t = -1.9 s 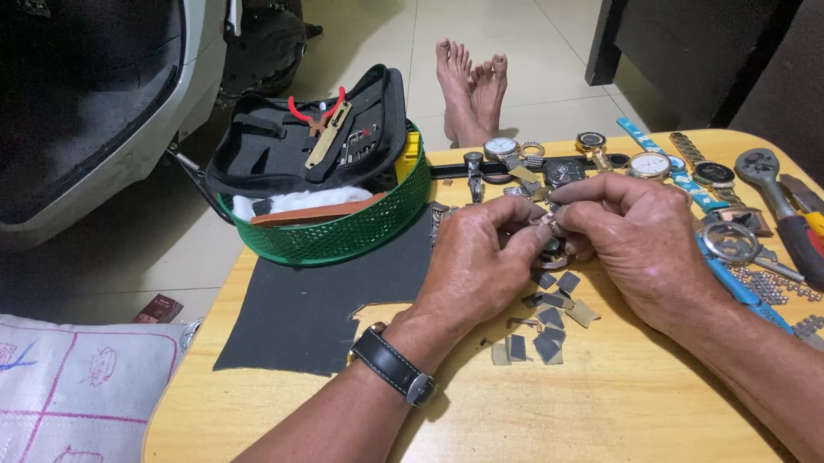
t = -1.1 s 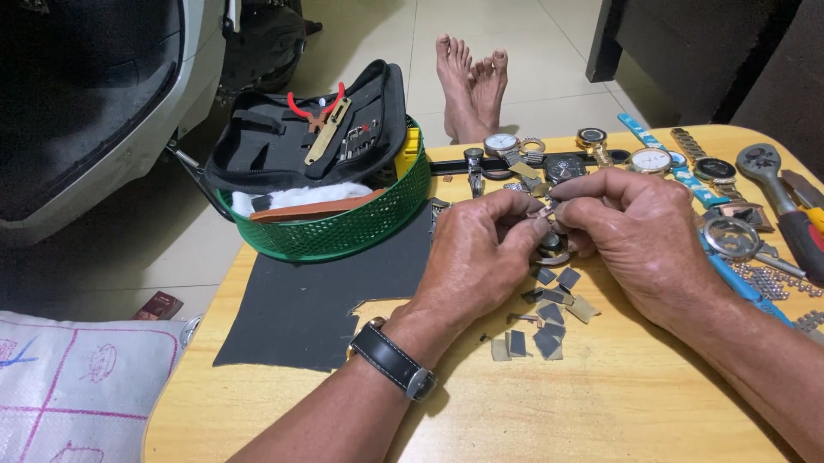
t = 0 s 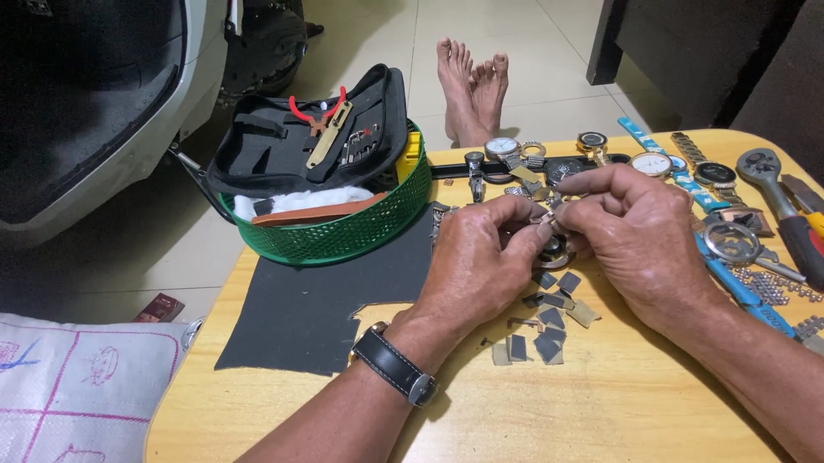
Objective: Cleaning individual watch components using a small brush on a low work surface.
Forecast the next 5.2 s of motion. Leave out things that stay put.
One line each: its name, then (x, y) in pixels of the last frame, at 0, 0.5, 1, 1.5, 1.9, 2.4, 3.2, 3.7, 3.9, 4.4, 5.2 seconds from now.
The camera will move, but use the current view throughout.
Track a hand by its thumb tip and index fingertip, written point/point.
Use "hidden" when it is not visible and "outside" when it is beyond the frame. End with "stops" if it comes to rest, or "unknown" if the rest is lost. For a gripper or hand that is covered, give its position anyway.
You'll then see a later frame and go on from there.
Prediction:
left hand: (544, 235)/(548, 230) (541, 230)/(544, 221) (536, 233)/(542, 218) (543, 236)/(550, 219) (542, 236)/(552, 225) (543, 236)/(552, 223) (543, 238)/(551, 227) (545, 233)/(549, 212) (543, 234)/(551, 214) (538, 226)/(543, 206) (537, 225)/(544, 214)
right hand: (568, 214)/(563, 184) (569, 212)/(566, 186) (563, 212)/(561, 177) (567, 210)/(562, 182) (565, 212)/(564, 184) (570, 212)/(567, 190) (570, 212)/(572, 200) (572, 206)/(567, 191) (568, 208)/(564, 187) (572, 203)/(567, 181) (565, 213)/(556, 204)

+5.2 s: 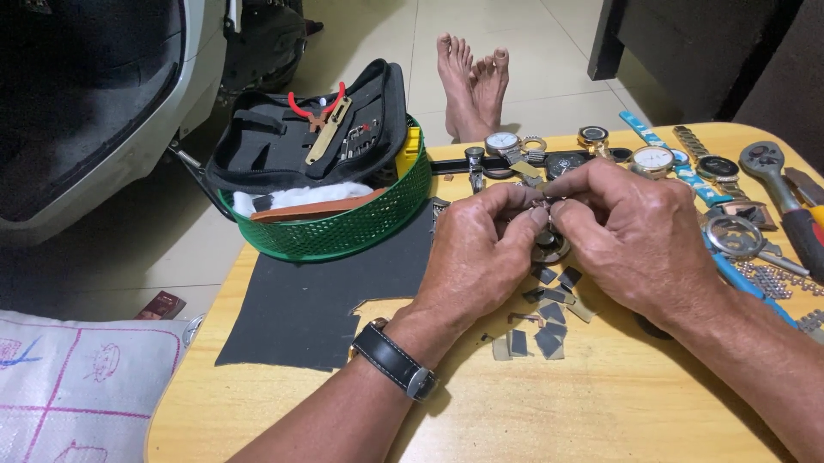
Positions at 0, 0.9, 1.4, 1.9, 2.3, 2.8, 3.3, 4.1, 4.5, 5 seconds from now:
right hand: (566, 208)/(557, 200) (568, 205)/(557, 195) (567, 205)/(557, 198) (571, 200)/(559, 190) (570, 201)/(559, 193) (575, 201)/(562, 188) (575, 201)/(564, 182) (570, 202)/(558, 185) (575, 194)/(567, 172) (577, 191)/(571, 174)

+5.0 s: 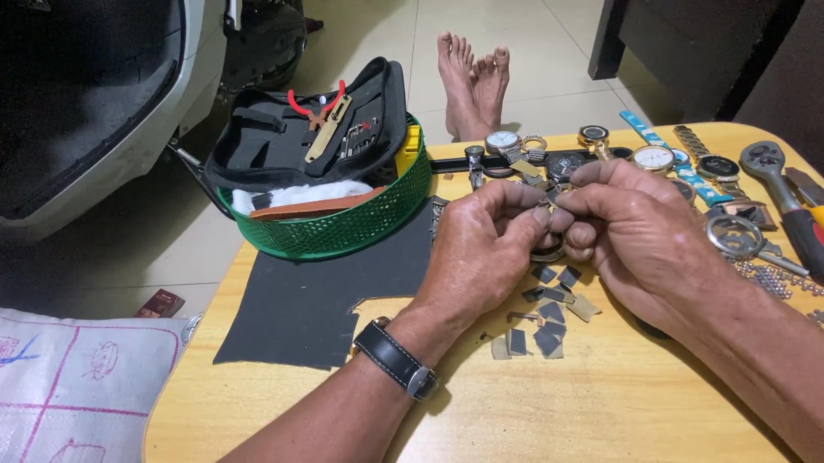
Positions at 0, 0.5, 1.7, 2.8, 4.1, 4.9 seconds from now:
left hand: (544, 222)/(546, 206) (550, 218)/(552, 210) (544, 216)/(550, 212) (545, 217)/(550, 209) (535, 202)/(540, 194) (541, 215)/(543, 198)

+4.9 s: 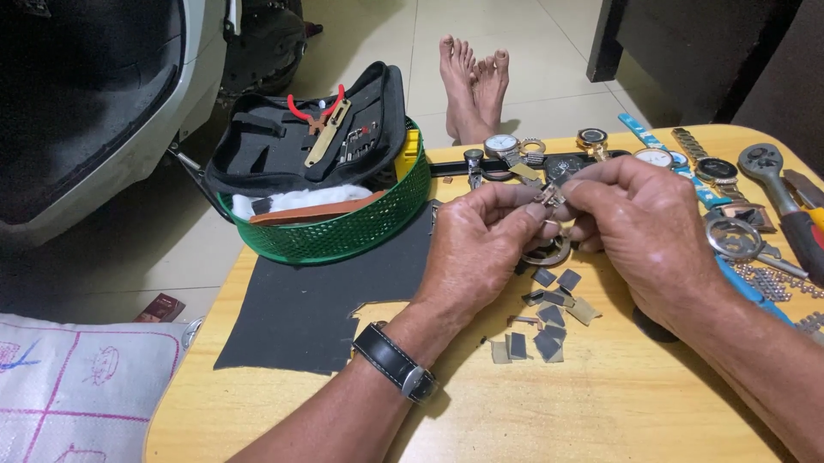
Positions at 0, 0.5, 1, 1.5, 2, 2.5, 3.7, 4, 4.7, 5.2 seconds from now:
metal watch case with link bracelet: (547, 202) (546, 208) (547, 211) (546, 195) (545, 206) (549, 216) (548, 217) (546, 219) stops
small folded sandpaper piece: (560, 189) (554, 189) (554, 194) (558, 190) (554, 199) (561, 204) (563, 202) (550, 203) (553, 206) (544, 203)
left hand: (539, 216)/(542, 200) (540, 217)/(544, 202) (542, 219)/(548, 207) (541, 205)/(546, 199) (546, 217)/(553, 204) (537, 213)/(553, 206) (533, 209)/(551, 207) (533, 208)/(552, 207) (536, 210)/(552, 210) (531, 211)/(542, 219)
right hand: (572, 196)/(569, 191) (573, 192)/(575, 181) (572, 191)/(572, 186) (576, 194)/(568, 180) (570, 200)/(567, 180) (572, 205)/(578, 162) (577, 198)/(586, 155) (573, 199)/(582, 154) (568, 206)/(564, 175) (554, 221)/(557, 210)

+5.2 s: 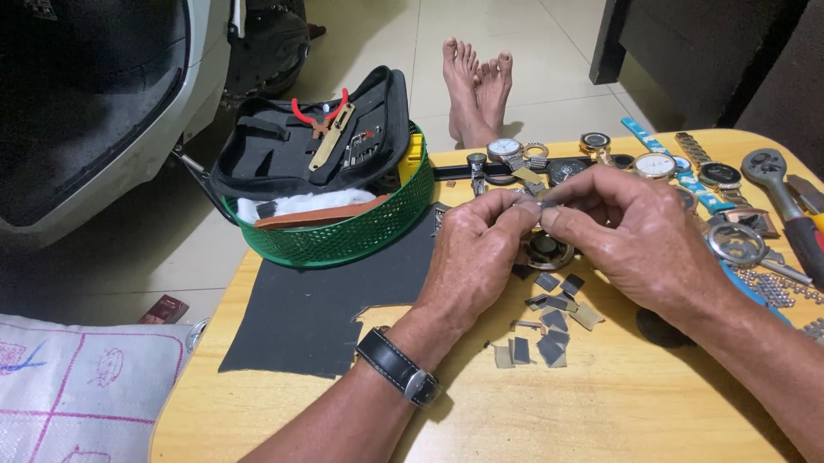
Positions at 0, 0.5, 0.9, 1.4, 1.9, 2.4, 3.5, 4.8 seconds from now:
metal watch case with link bracelet: (542, 221) (544, 223) (548, 221) (548, 226) (550, 227) (548, 231) (548, 231) (548, 264)
small folded sandpaper piece: (545, 206) (546, 204) (557, 199) (548, 208) (551, 210) (548, 216) (550, 214) (552, 248)
left hand: (532, 214)/(543, 222) (527, 213)/(548, 228) (529, 210)/(550, 226) (529, 213)/(549, 228) (533, 212)/(547, 238) (531, 210)/(549, 228) (530, 217)/(548, 237) (532, 240)/(546, 266)
right hand: (555, 223)/(558, 213) (563, 208)/(565, 209) (574, 201)/(569, 207) (566, 207)/(569, 204) (566, 209)/(571, 212) (565, 216)/(564, 218) (568, 218)/(572, 212) (566, 253)/(571, 254)

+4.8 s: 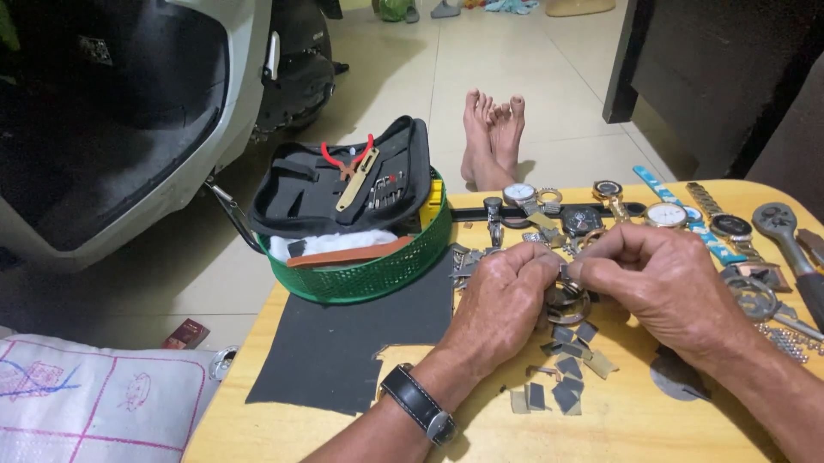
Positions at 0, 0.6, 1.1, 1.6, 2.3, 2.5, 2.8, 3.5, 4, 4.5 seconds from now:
metal watch case with link bracelet: (564, 286) (560, 268) (560, 269) (562, 267) (562, 263) stops
small folded sandpaper piece: (566, 270) (567, 252) (562, 250) (568, 250) (562, 240) (562, 242) (568, 234) (561, 237) stops
left hand: (549, 263)/(562, 287) (546, 247)/(560, 264) (546, 247)/(560, 270) (546, 245)/(560, 268) (549, 249)/(560, 272) (549, 247)/(560, 271) (538, 238)/(549, 268) (542, 242)/(548, 277) (543, 242)/(549, 273) (544, 239)/(548, 270)
right hand: (580, 276)/(585, 277) (581, 259)/(585, 256) (579, 256)/(583, 254) (582, 254)/(585, 253) (578, 246)/(583, 242) (576, 250)/(575, 241) (584, 243)/(579, 237) (577, 246)/(574, 240) stops

